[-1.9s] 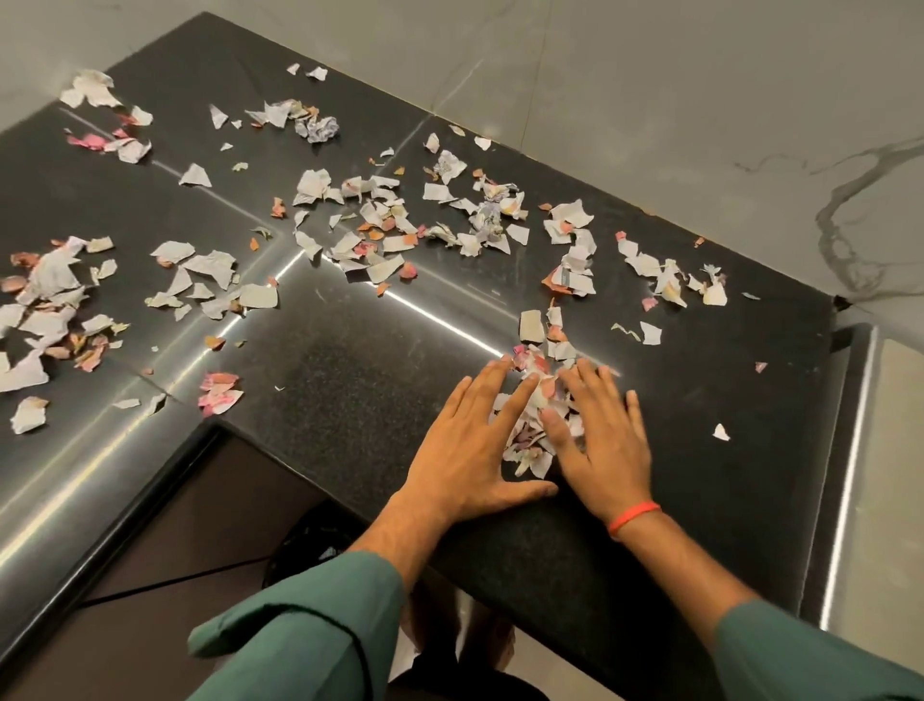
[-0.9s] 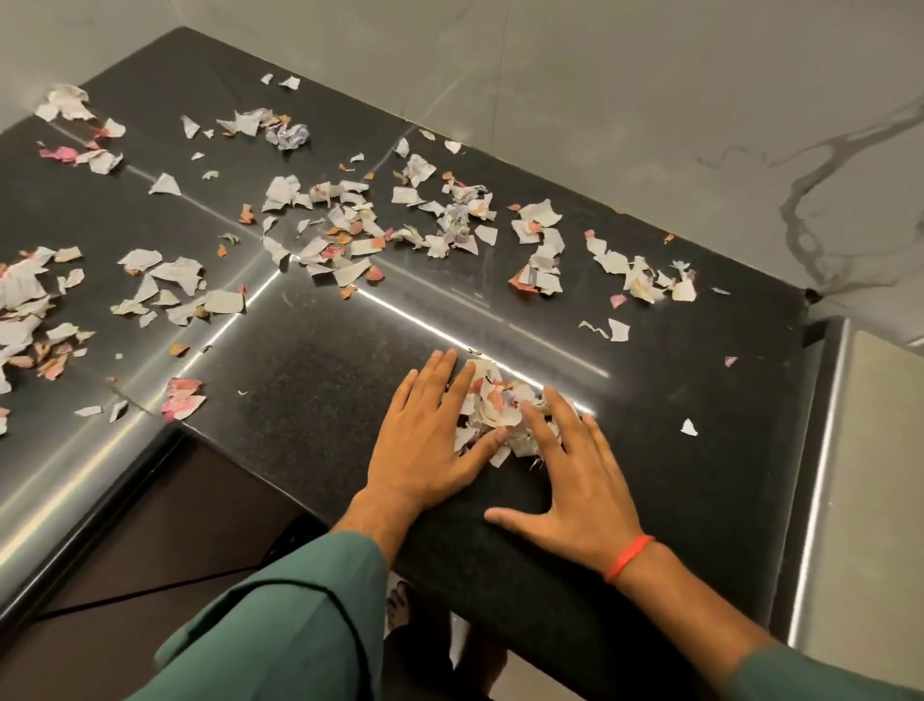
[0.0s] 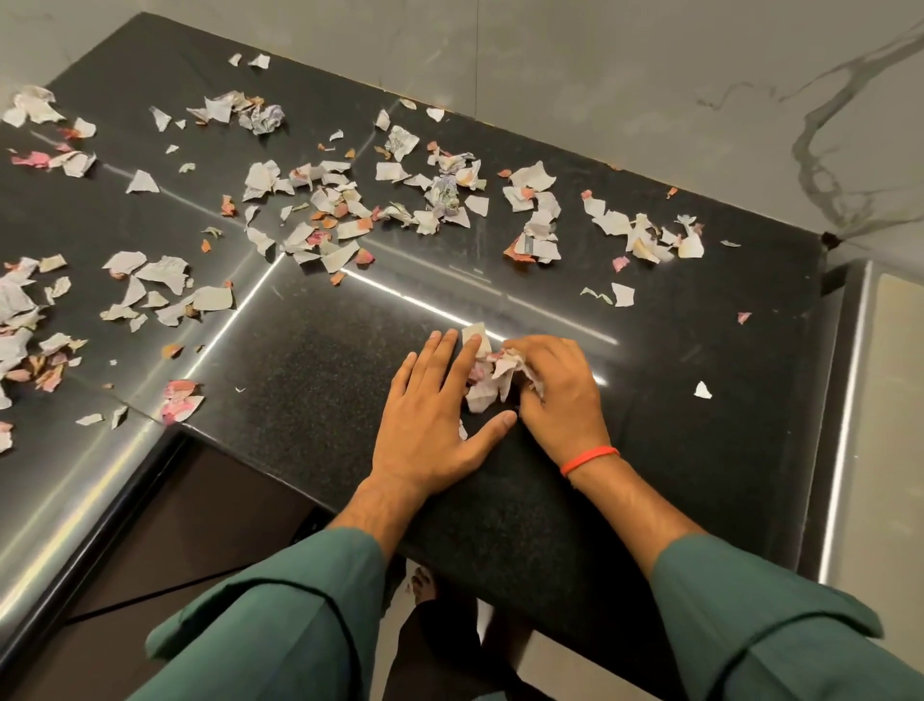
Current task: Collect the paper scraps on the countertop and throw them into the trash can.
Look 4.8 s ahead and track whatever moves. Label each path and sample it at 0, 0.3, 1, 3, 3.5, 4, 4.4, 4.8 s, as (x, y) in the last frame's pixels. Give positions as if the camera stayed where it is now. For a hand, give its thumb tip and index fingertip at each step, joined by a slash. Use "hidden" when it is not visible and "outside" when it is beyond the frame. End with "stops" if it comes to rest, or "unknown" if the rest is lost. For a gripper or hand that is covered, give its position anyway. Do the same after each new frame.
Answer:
small bunch of paper scraps: (500, 373) (509, 364) (580, 372) hidden hidden (331, 576) stops
left hand: (506, 408)/(469, 332) (509, 413)/(467, 335) (505, 412)/(473, 350) unknown
right hand: (532, 383)/(510, 345) (529, 366)/(516, 340) (582, 365)/(581, 349) unknown

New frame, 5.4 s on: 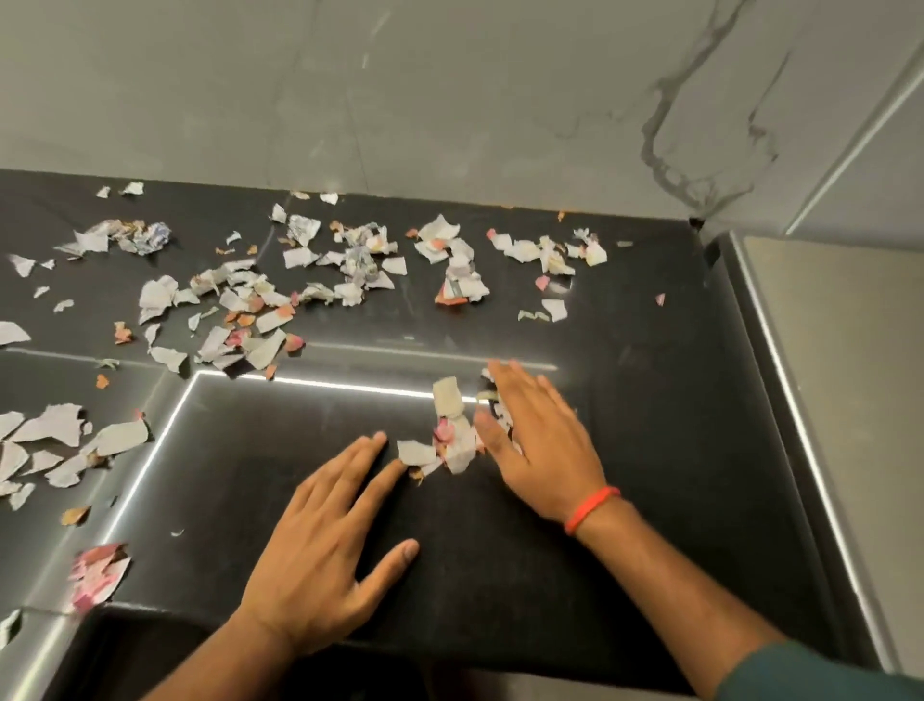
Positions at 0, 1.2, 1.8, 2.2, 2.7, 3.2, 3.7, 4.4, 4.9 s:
heap of paper scraps and peels: (462, 431) (490, 387) (474, 383) (473, 346) (465, 354) (484, 330) (450, 322) (469, 332) (460, 330)
left hand: (412, 543)/(401, 461) (495, 401)/(487, 366) unknown
right hand: (478, 415)/(491, 365) (504, 380)/(481, 383) (446, 455)/(445, 455) (535, 245)/(536, 234) (509, 266)/(509, 245) (527, 186)/(543, 190) (459, 304)/(438, 279) (456, 276)/(450, 254) (397, 250)/(386, 244)

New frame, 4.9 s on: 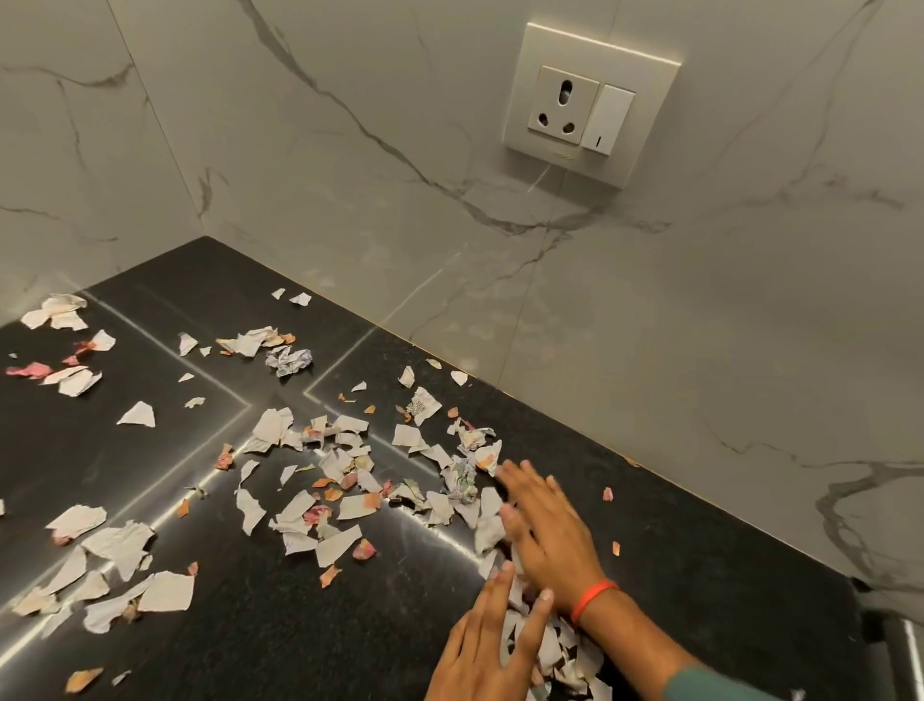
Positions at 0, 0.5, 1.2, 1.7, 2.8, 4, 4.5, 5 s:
heap of paper scraps and peels: (541, 636) (538, 631) (545, 647) (558, 669) (559, 668) (539, 660) (526, 651) (541, 661)
left hand: (558, 699)/(560, 599) (526, 613)/(541, 565) (518, 618)/(536, 570) outside/(547, 595) outside/(554, 602) (544, 675)/(528, 584) (324, 501)/(304, 460) (535, 682)/(529, 590)
right hand: (508, 504)/(496, 469) (576, 476)/(571, 452) (558, 642)/(550, 591) (699, 597)/(712, 562) (614, 665)/(604, 609) (527, 688)/(567, 590) (536, 678)/(563, 594) (537, 673)/(566, 598)

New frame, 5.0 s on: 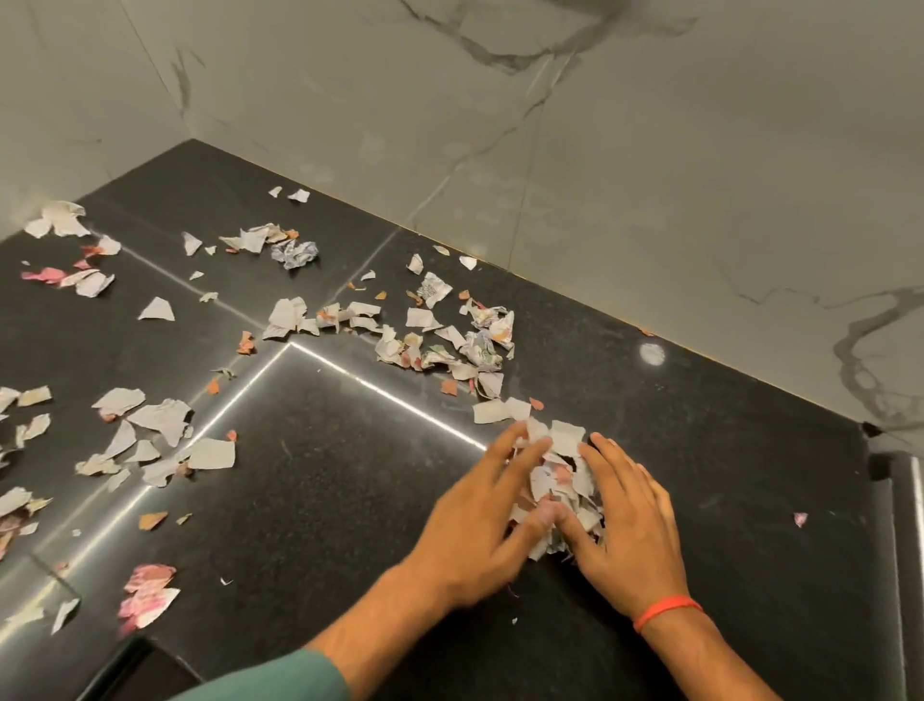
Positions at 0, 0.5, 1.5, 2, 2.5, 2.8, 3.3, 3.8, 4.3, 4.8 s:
heap of paper scraps and peels: (557, 489) (539, 487) (548, 492) (545, 486) (540, 498) (557, 496) (555, 493) (551, 499) (572, 535) (632, 574)
left hand: (552, 499)/(544, 429) (523, 583)/(478, 488) (540, 434)/(531, 384) (548, 432)/(538, 375) (566, 439)/(578, 420) (542, 457)/(556, 425) (527, 456)/(508, 412) (539, 453)/(535, 408) (572, 488)/(593, 462) (623, 538)/(640, 513)
right hand: (554, 498)/(580, 445) (553, 498)/(580, 442) (552, 497)/(582, 438) (551, 494)/(581, 439) (551, 495)/(580, 441) (551, 496)/(583, 439) (570, 485)/(591, 435) (586, 485)/(596, 445) (602, 483)/(591, 457) (640, 539)/(626, 516)

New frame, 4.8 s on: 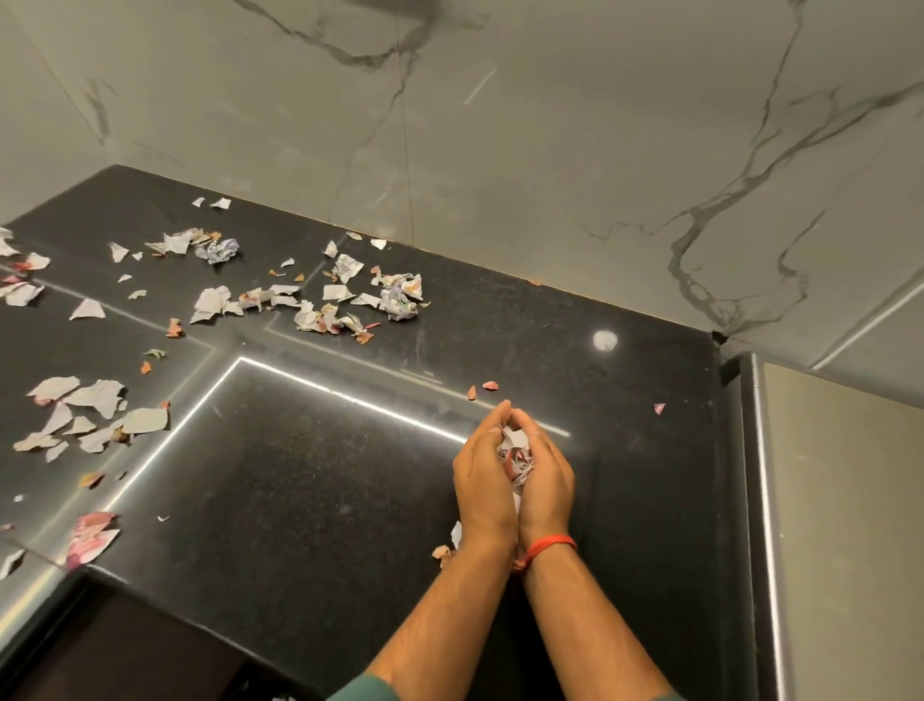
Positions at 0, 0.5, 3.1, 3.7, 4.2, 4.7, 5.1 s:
heap of paper scraps and peels: (515, 460) (527, 491) outside stops
left hand: (502, 429)/(517, 410) (529, 477)/(553, 471) outside unknown
right hand: (517, 430)/(508, 416) (536, 479)/(517, 469) outside unknown

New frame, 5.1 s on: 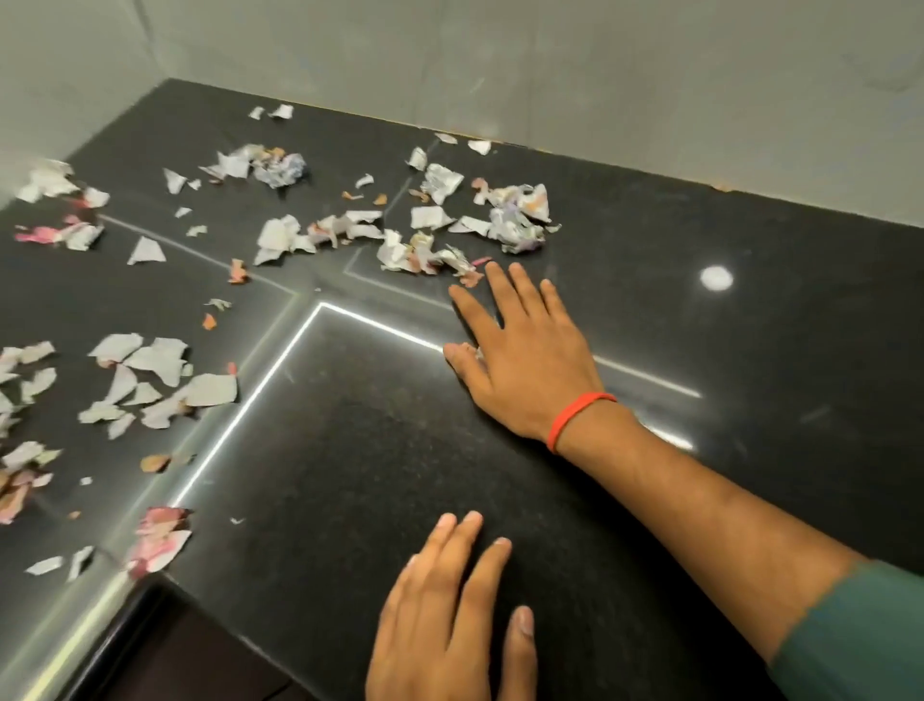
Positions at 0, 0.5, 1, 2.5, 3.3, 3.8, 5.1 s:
large pile of white and pink paper scraps: (23, 426) (23, 426) (23, 426) outside (356, 351) stops
left hand: (521, 610)/(506, 545) (545, 622)/(529, 566) (236, 665)/(183, 592) outside (208, 332)/(189, 296) outside (159, 301)/(148, 268)
right hand: (452, 341)/(460, 281) (417, 335)/(428, 284) (416, 335)/(433, 290) (407, 337)/(422, 284) (417, 339)/(426, 285) (416, 338)/(427, 285) (421, 335)/(433, 284)

